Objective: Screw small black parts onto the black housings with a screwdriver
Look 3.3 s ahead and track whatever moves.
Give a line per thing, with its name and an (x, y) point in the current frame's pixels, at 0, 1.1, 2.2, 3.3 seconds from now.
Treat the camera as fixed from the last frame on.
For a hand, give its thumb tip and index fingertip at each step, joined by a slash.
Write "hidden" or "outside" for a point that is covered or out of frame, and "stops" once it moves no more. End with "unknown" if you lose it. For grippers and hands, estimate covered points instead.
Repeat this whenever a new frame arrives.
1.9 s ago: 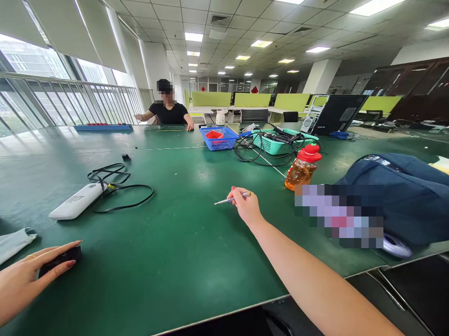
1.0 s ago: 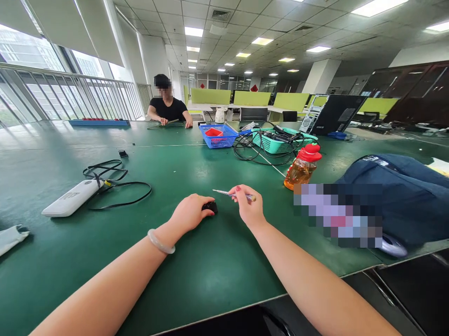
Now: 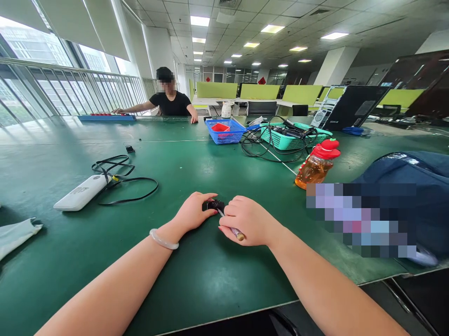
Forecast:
slim silver screwdriver: (231, 226) (240, 203) (251, 188) (255, 191)
black plastic housing: (213, 205) (213, 206) (213, 206) (215, 229)
left hand: (216, 210)/(218, 196) (216, 214)/(217, 199) (203, 199)/(207, 196) (234, 240)/(238, 238)
right hand: (222, 225)/(228, 229) (231, 194)/(232, 211) (250, 177)/(247, 190) (257, 174)/(250, 193)

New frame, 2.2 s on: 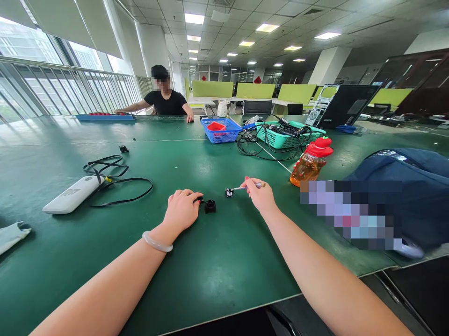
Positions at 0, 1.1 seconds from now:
black plastic housing: (209, 205) (211, 228)
left hand: (199, 199)/(203, 196) (230, 239)/(233, 237)

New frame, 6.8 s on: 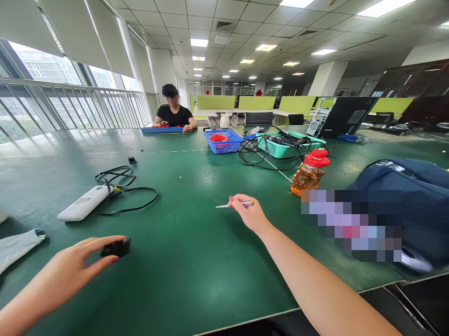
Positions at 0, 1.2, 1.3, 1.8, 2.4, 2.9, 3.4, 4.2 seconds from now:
slim silver screwdriver: (234, 205) (208, 251) (209, 248) (222, 223) (224, 214) (227, 209) (226, 214) (226, 218)
black plastic housing: (116, 248) (204, 219) stops
small black insert with metal contacts: hidden hidden hidden hidden (206, 207) (207, 195) stops
left hand: (129, 251)/(134, 236) (205, 222)/(211, 212) (204, 222)/(211, 212) (205, 221)/(211, 208) (206, 220)/(208, 202) (206, 223)/(210, 205) (206, 223)/(211, 209) (206, 223)/(211, 209)
right hand: (230, 199)/(229, 210) (198, 246)/(205, 250) (198, 243)/(206, 247) (213, 220)/(217, 231) (218, 210)/(218, 221) (219, 203)/(223, 215) (216, 207)/(223, 221) (216, 212)/(223, 227)

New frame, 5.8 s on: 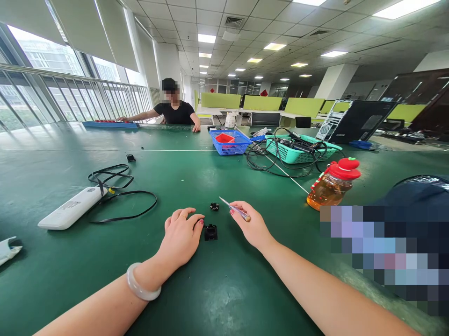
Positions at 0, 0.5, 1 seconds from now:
small black insert with metal contacts: (214, 206) (214, 214) (217, 226)
left hand: (201, 221)/(205, 217) (209, 231)/(211, 226) (217, 235)/(222, 222)
right hand: (231, 210)/(228, 208) (234, 212)/(229, 215) (248, 205)/(241, 207)

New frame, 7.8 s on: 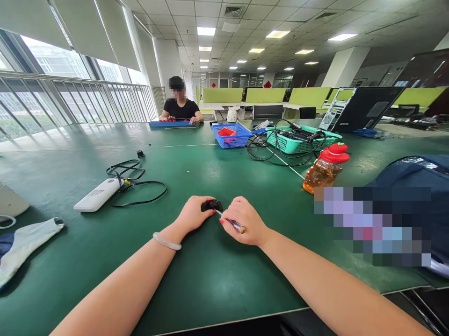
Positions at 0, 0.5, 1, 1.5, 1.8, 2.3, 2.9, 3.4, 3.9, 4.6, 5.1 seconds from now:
slim silver screwdriver: (230, 221) (227, 230) (226, 226) (238, 203) (238, 202) (230, 214) (242, 196) (236, 188) (234, 192) (238, 190) (239, 192)
black plastic housing: (212, 205) (212, 206) (212, 206) (213, 206) (213, 206) (213, 206) (214, 205) (211, 204) (201, 197) (206, 204) (182, 224)
small black insert with metal contacts: hidden hidden hidden (216, 195) (217, 188) (217, 188) (217, 188) (217, 188) (215, 190) (213, 203) (192, 221)
left hand: (214, 210)/(217, 202) (213, 210)/(216, 200) (212, 210)/(214, 197) (212, 210)/(213, 193) (213, 211)/(214, 195) (216, 213)/(217, 200) (206, 199)/(211, 190) (215, 205)/(215, 197) (206, 199)/(206, 190) (217, 209)/(217, 203) (193, 225)/(197, 219)
right hand: (223, 220)/(225, 226) (219, 228)/(225, 234) (219, 226)/(226, 233) (232, 197)/(232, 207) (233, 194)/(234, 206) (222, 210)/(224, 220) (238, 190)/(237, 199) (233, 190)/(232, 189) (235, 189)/(231, 192) (242, 185)/(236, 190) (243, 187)/(237, 192)

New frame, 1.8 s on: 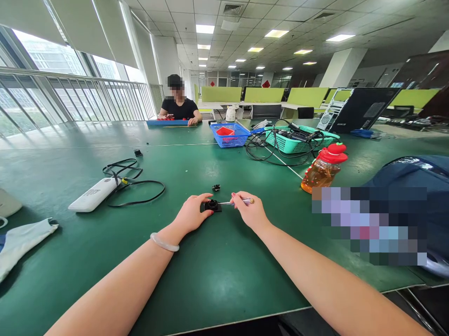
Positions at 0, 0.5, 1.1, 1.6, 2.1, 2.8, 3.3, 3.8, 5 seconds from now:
slim silver screwdriver: (236, 202) (229, 214) (240, 196) (235, 187) (232, 192) (237, 190) (237, 192) (236, 194) (234, 196)
black plastic housing: (211, 206) (211, 206) (212, 205) (209, 204) (199, 197) (205, 204) (180, 225) (81, 254) (64, 266)
small black insert with metal contacts: (216, 188) (216, 188) (216, 188) (216, 188) (213, 190) (211, 203) (190, 221) (95, 246) (81, 259)
left hand: (211, 211)/(213, 195) (214, 213)/(215, 199) (205, 199)/(209, 190) (214, 205)/(213, 197) (204, 199)/(204, 189) (215, 208)/(215, 203) (191, 225)/(195, 219) (98, 246)/(103, 238) (53, 273)/(66, 243)
right hand: (231, 194)/(232, 206) (220, 211)/(223, 220) (237, 190)/(235, 199) (232, 190)/(231, 188) (234, 188)/(229, 192) (241, 185)/(235, 190) (242, 187)/(236, 192) (240, 190)/(234, 193) (237, 192)/(232, 196)

